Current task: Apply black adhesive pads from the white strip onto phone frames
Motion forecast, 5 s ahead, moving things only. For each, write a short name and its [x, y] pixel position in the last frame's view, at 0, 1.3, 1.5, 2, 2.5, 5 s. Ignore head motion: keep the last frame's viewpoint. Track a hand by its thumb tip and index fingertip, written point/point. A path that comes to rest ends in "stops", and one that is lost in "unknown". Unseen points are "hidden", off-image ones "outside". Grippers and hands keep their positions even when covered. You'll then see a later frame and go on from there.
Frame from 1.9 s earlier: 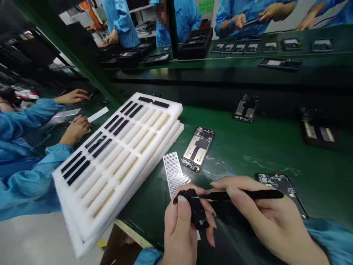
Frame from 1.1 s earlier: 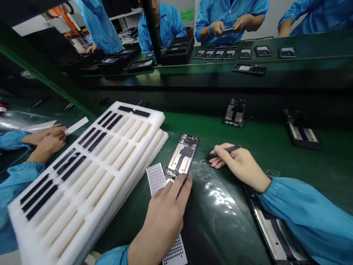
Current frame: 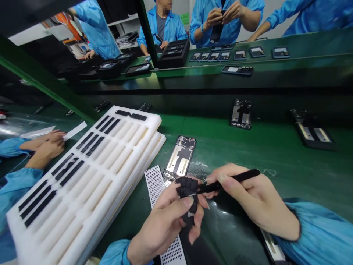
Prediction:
black tweezers: [227, 181] [203, 248] [203, 256] [205, 258] [205, 255] [296, 183]
left hand: [193, 196]/[202, 189] outside outside outside/[185, 264] outside/[185, 264] unknown
right hand: [219, 176]/[208, 187] [190, 253]/[185, 260] [196, 256]/[188, 262] [197, 262]/outside [197, 259]/outside [282, 178]/[269, 178]

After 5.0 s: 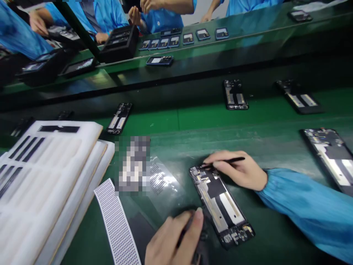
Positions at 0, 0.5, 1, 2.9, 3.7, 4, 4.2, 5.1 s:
black tweezers: [223, 162] [249, 155] [246, 154] [203, 175] [128, 208] [122, 228] [121, 243] [114, 258]
stack of black film pieces: hidden hidden hidden [127, 251] [128, 253] [91, 264] outside [94, 264]
right hand: [213, 160]/[206, 162] [246, 151]/[232, 158] [240, 145]/[231, 150] [181, 155]/[193, 182] [117, 208]/[124, 222] [113, 220]/[114, 238] [113, 239]/[108, 238] [117, 245]/[95, 252]

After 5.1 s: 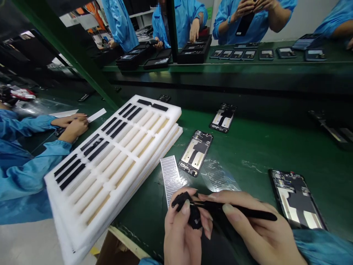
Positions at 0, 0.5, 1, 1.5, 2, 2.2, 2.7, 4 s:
black tweezers: [234, 210] [246, 158] [235, 151] [235, 152] [260, 159] [257, 161] [256, 168] [210, 244]
stack of black film pieces: [189, 208] [194, 192] [198, 178] [201, 169] [217, 170] [219, 170] [217, 172] hidden
left hand: [184, 199]/[190, 191] [191, 194]/[204, 178] [191, 181]/[206, 160] [205, 169]/[207, 161] [221, 175]/[226, 163] [225, 176]/[229, 165] [224, 177]/[231, 168] outside/[182, 251]
right hand: [229, 203]/[216, 198] [238, 152]/[233, 161] [230, 146]/[224, 153] [236, 145]/[228, 152] [252, 155]/[241, 168] [249, 158]/[239, 171] [245, 167]/[237, 171] [203, 247]/[194, 250]

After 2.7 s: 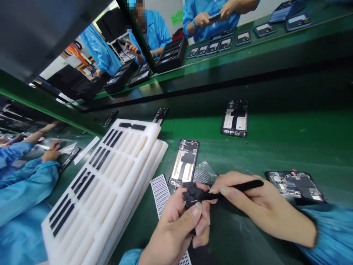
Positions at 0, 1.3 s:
black tweezers: [233, 189] outside
left hand: [201, 205]/[208, 192] outside
right hand: [221, 190]/[212, 197] outside

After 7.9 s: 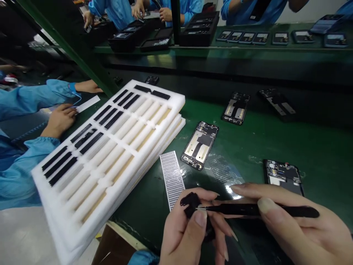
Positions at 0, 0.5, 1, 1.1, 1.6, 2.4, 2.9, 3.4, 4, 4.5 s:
black tweezers: [259, 211] [279, 184] [294, 164] [283, 154] [262, 176] [304, 213] [313, 223] [298, 177] [217, 250] [210, 251]
stack of black film pieces: [194, 210] [199, 213] [163, 203] [157, 199] [186, 204] [236, 214] [247, 224] [199, 228] hidden hidden
left hand: [202, 209]/[215, 198] [201, 208]/[217, 198] [164, 197]/[173, 185] [163, 193]/[168, 180] [207, 203]/[224, 184] [249, 214]/[250, 205] [264, 231]/[266, 214] [203, 238]/[195, 194] outside/[185, 249] outside/[185, 248]

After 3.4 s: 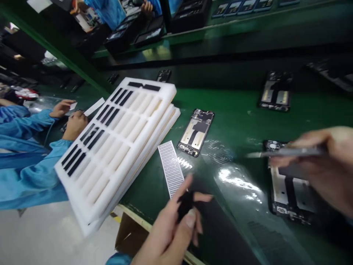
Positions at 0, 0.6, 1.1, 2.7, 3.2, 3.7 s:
black tweezers: [287, 152] [205, 225] [199, 226] [328, 139] [321, 139] outside
left hand: [189, 213]/[185, 178] [161, 247]/[182, 228] [158, 246]/[183, 227] unknown
right hand: [305, 131]/[280, 147] [200, 226]/[193, 230] [194, 230]/[185, 233] [326, 131]/[301, 149] [318, 131]/[300, 150] [341, 156]/[319, 147]

